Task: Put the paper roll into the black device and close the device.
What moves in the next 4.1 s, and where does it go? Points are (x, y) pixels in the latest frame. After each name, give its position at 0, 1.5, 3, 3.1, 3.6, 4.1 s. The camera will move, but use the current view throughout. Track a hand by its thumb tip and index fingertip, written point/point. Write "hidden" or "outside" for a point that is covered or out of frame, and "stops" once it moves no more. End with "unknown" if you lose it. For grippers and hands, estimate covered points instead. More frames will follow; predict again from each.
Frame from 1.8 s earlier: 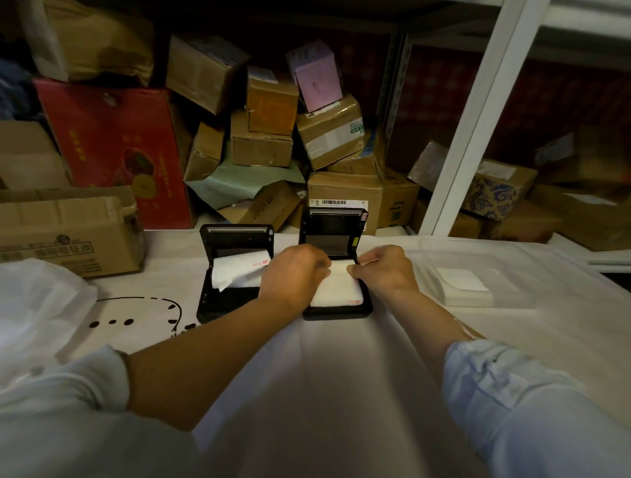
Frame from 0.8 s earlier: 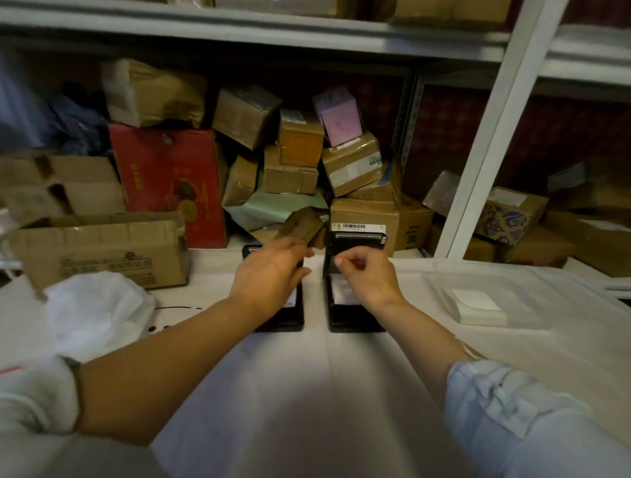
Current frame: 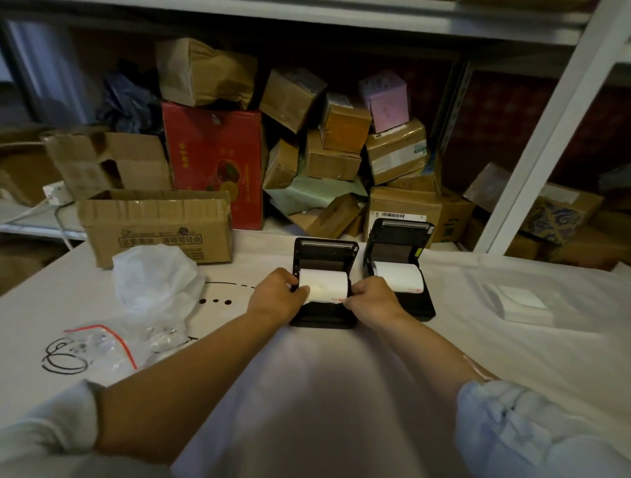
white paper roll: (323, 286) (327, 294) (321, 293) (321, 293) (324, 296) (324, 299)
left hand: (306, 286)/(295, 278) (307, 292)/(312, 283) (313, 304)/(316, 282) (313, 303)/(315, 285) (321, 318)/(315, 299) (305, 304)/(313, 301)
right hand: (344, 300)/(344, 294) (338, 295)/(343, 298) (334, 304)/(332, 293) (326, 308)/(329, 293) (336, 244)/(337, 221) (336, 272)/(339, 254)

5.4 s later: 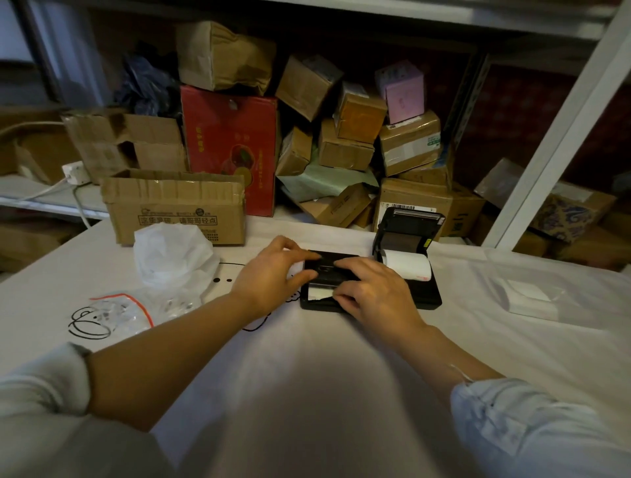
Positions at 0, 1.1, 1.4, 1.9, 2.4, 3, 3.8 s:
left hand: (313, 267)/(318, 250) (318, 288)/(315, 256) (304, 270)/(305, 269) (310, 271)/(308, 275) (313, 268)/(307, 275) (317, 267)/(311, 273) (318, 267)/(308, 273)
right hand: (338, 301)/(338, 297) (365, 269)/(355, 268) (361, 280)/(356, 284) (354, 281)/(352, 277) (354, 279)/(354, 277) (351, 263)/(359, 269) (346, 271)/(362, 273)

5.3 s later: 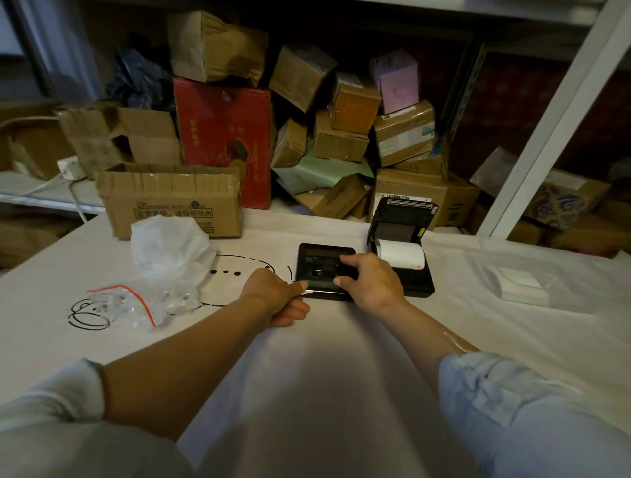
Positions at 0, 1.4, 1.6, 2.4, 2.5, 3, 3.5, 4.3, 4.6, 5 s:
black portable printer: (324, 271) (321, 257) stops
black portable printer with yellow sticker: (401, 248) (401, 248) (401, 248) (401, 248) (401, 248) (403, 261) (403, 268) stops
white paper roll: (400, 254) (400, 255) (400, 258) (405, 269) (407, 268) (407, 268) (408, 272) (407, 274) (404, 275) (400, 282)
left hand: (307, 281)/(304, 299) (379, 248)/(381, 235) (385, 255)/(381, 240) (389, 271)/(389, 260) (390, 269)/(388, 260) (393, 276)/(392, 269) (366, 288)/(399, 272) (395, 274)/(392, 251) (394, 281)/(395, 250) (371, 252)/(366, 257)
right hand: (336, 276)/(343, 251) (412, 249)/(421, 246) (412, 255)/(420, 249) (415, 254)/(430, 235) (434, 219)/(456, 196) (427, 221)/(425, 216) (429, 246)/(429, 231) (426, 268)/(427, 261) (413, 264)/(428, 259) (417, 275)/(424, 274)

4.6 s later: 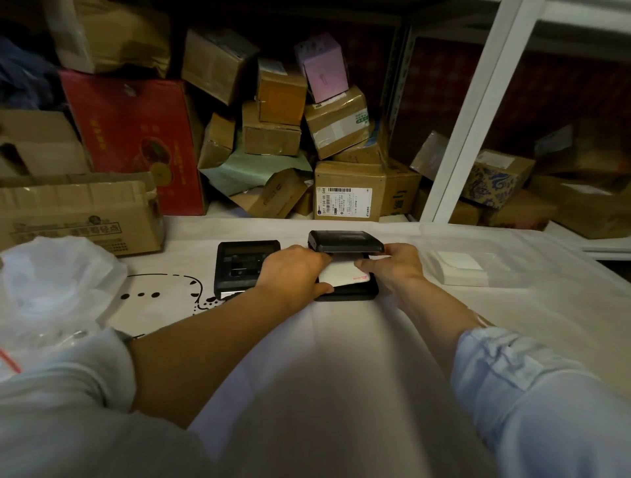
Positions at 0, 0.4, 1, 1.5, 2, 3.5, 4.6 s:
white paper roll: (344, 273) (342, 280) (341, 286) (343, 292) hidden hidden hidden
left hand: (333, 281)/(333, 247) (305, 252)/(302, 258) (329, 255)/(314, 245) (328, 267)/(313, 257) (326, 272)/(311, 261) (337, 269)/(328, 259) (324, 256)/(319, 255)
right hand: (354, 260)/(371, 252) (359, 271)/(367, 268) (360, 282)/(375, 266) (358, 288)/(373, 264) (373, 300)/(371, 274) (363, 259)/(364, 256) (360, 254)/(368, 262)

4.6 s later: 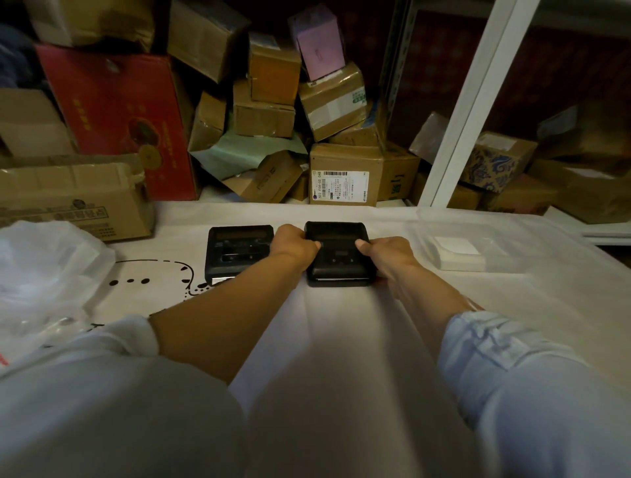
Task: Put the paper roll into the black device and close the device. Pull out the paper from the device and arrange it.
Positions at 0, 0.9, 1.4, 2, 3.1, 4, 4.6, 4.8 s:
white paper roll: hidden (217, 283) (219, 281) (221, 280) (223, 280) (238, 282) (222, 275) (222, 275)
left hand: (319, 241)/(314, 240) (207, 260)/(237, 235) (218, 261)/(245, 239) (219, 263)/(246, 237) (221, 260)/(244, 236) (225, 262)/(241, 236) (287, 250)/(306, 231) (299, 263)/(337, 236)
right hand: (355, 239)/(363, 248) (221, 286)/(216, 291) (208, 284)/(207, 285) (213, 281)/(214, 289) (225, 289)/(220, 286) (245, 286)/(243, 290) (352, 269)/(353, 279) (326, 286)/(325, 290)

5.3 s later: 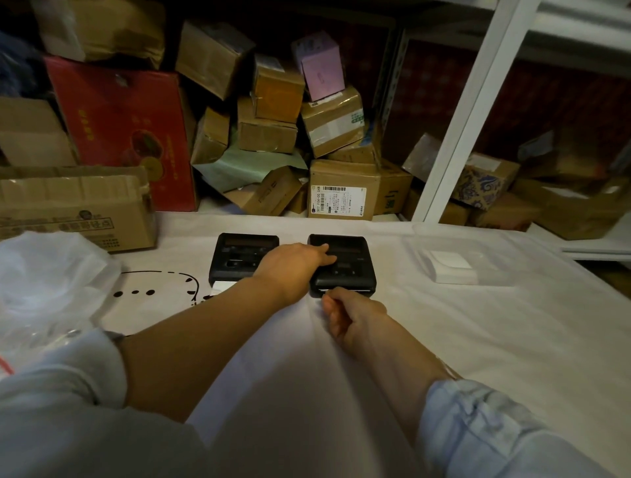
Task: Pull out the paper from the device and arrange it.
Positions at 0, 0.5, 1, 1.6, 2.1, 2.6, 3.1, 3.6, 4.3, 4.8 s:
white paper roll: hidden hidden hidden hidden hidden (340, 277) (327, 284) (322, 289) (338, 290) hidden
left hand: (305, 277)/(336, 247) (322, 263)/(312, 243) (327, 274)/(318, 261) (327, 269)/(315, 235) (328, 261)/(317, 239) (324, 256)/(322, 226) (322, 260)/(325, 239) (319, 272)/(321, 242) (322, 276)/(313, 244) (330, 282)/(312, 250)
right hand: (324, 293)/(323, 296) (382, 269)/(388, 275) (349, 276)/(358, 258) (338, 279)/(336, 277) (351, 318)/(353, 289) (356, 301)/(346, 280) (367, 316)/(361, 306) (344, 316)/(344, 310) (353, 267)/(356, 260) (333, 288)/(355, 257)

